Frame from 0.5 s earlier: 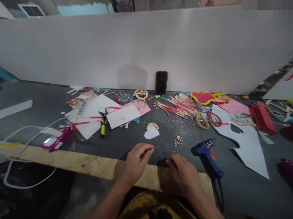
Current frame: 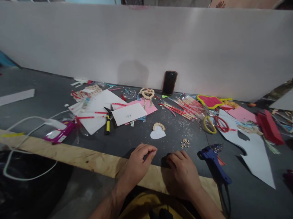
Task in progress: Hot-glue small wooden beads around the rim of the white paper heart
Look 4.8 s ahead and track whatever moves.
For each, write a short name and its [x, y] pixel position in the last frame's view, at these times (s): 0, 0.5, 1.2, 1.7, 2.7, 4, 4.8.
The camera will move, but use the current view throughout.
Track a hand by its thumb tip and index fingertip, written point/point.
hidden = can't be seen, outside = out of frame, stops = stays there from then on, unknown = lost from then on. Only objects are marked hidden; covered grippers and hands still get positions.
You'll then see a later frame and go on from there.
blue hot glue gun: [213, 158] [213, 158] [213, 158] [213, 158] [213, 158] [213, 158] [224, 171]
left hand: [153, 151]/[156, 152] [152, 153]/[156, 153] [154, 153]/[157, 155] [155, 155]/[158, 155] [163, 159]/[167, 161] [174, 159]/[173, 158] [176, 153]/[175, 152]
right hand: [170, 159]/[168, 163] [165, 155]/[164, 158] [169, 163]/[167, 165] [167, 156]/[167, 158] [197, 179]/[191, 177] unknown

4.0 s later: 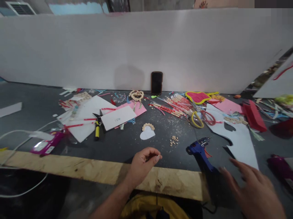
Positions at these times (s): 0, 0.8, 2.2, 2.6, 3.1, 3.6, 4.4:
blue hot glue gun: [200, 151] [205, 162] [190, 166] [190, 166] [202, 163] [196, 144] [200, 152]
small wooden bead piece: [161, 156] [162, 152] [161, 151] [161, 151] [160, 150] [160, 152] [161, 154]
left hand: [159, 156]/[159, 155] [161, 150]/[161, 149] [162, 152]/[161, 150] [161, 152]/[161, 150] [160, 150]/[159, 149] [160, 153]/[161, 153] [160, 155]/[162, 155]

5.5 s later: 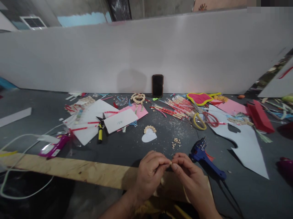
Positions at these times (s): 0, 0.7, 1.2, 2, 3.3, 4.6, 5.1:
blue hot glue gun: [204, 156] [200, 151] [202, 153] [214, 162] [195, 166] [208, 153] [209, 157]
small wooden bead piece: [171, 164] [162, 155] hidden hidden hidden [160, 151] [160, 151]
small wooden bead: hidden hidden hidden hidden [166, 151] [157, 152] [155, 155]
left hand: [167, 162]/[170, 165] [161, 155]/[164, 155] [163, 152]/[165, 152] [171, 141]/[173, 142] [166, 152]/[164, 151] [155, 153]/[156, 153] [152, 155]/[154, 156]
right hand: [173, 164]/[171, 164] [201, 167]/[200, 158] [206, 161]/[206, 152] [214, 172]/[206, 165] [199, 175]/[190, 172] [209, 162]/[211, 147] [170, 156]/[167, 152]

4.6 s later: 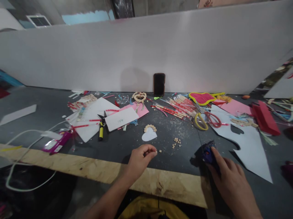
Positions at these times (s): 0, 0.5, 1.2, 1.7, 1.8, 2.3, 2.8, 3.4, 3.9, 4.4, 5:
small wooden bead piece: [160, 151] [160, 151] [159, 154] [161, 159] [162, 160] [165, 162] [167, 163] [167, 164] [167, 165] [166, 164] [161, 155]
small wooden bead: [156, 151] [154, 154] [154, 155] [159, 160] [160, 160] [163, 162] [165, 162] [165, 163] [165, 164] [164, 164] hidden
left hand: [155, 152]/[156, 153] [152, 154]/[154, 155] [152, 155]/[154, 156] [157, 159]/[160, 160] [157, 159]/[161, 160] [160, 161]/[162, 162] [162, 163]/[165, 159] [163, 163]/[165, 165] [162, 163]/[164, 165] [162, 165]/[165, 164] [161, 154]/[163, 154]
right hand: [210, 163]/[212, 148] [170, 156]/[167, 152] [162, 154]/[160, 155] [165, 161]/[162, 160] [165, 161]/[163, 161] [168, 164]/[165, 162] [170, 165]/[166, 165] [170, 166]/[166, 166] [170, 167]/[167, 163] [170, 166]/[167, 167] [208, 164]/[210, 154]

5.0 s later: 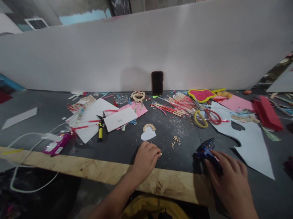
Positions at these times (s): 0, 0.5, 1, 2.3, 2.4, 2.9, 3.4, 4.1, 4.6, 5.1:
blue hot glue gun: [207, 153] [208, 154] [215, 162] [191, 162] [191, 162] [191, 163] [206, 152] [198, 155] stops
small wooden bead piece: [161, 154] [161, 154] [161, 154] [161, 154] [161, 154] [161, 154] [161, 154] [160, 152] [159, 156] [161, 162]
small wooden bead: hidden hidden hidden [161, 148] [161, 148] [160, 148] [155, 149] [151, 155] [156, 156] [159, 162]
left hand: [160, 153]/[162, 153] [162, 149]/[165, 145] [173, 144]/[173, 145] [160, 149]/[161, 148] [160, 149]/[161, 148] [160, 149]/[160, 149] [154, 148]/[154, 149] [149, 153]/[151, 155] [154, 155]/[157, 157] [157, 159]/[161, 162]
right hand: [208, 162]/[209, 152] [212, 163]/[213, 151] [210, 171]/[207, 164] [192, 172]/[186, 168] [191, 173]/[186, 168] [191, 175]/[186, 170] [201, 160]/[208, 144] [165, 153]/[159, 150] [162, 157]/[159, 157] [161, 164]/[159, 160]

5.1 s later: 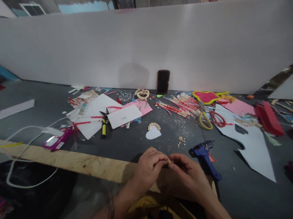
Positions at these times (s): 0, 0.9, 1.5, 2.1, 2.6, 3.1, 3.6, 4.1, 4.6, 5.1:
small wooden bead piece: [169, 162] [175, 167] [175, 170] [176, 171] [175, 171] [176, 169] [176, 169] [176, 169] stops
left hand: [165, 158]/[170, 162] [169, 164]/[174, 168] [173, 166]/[174, 169] [174, 168]/[174, 171] [174, 167]/[173, 172] [175, 166]/[175, 172] [174, 165]/[175, 173] [174, 166]/[175, 171] [174, 166]/[173, 172] [176, 169]/[174, 171]
right hand: [170, 164]/[167, 160] [174, 169]/[172, 164] [179, 171]/[175, 169] [178, 173]/[174, 169] [178, 174]/[173, 169] [179, 173]/[174, 167] [178, 174]/[174, 166] [179, 172]/[173, 168] [179, 172]/[175, 170] [179, 174]/[175, 167]

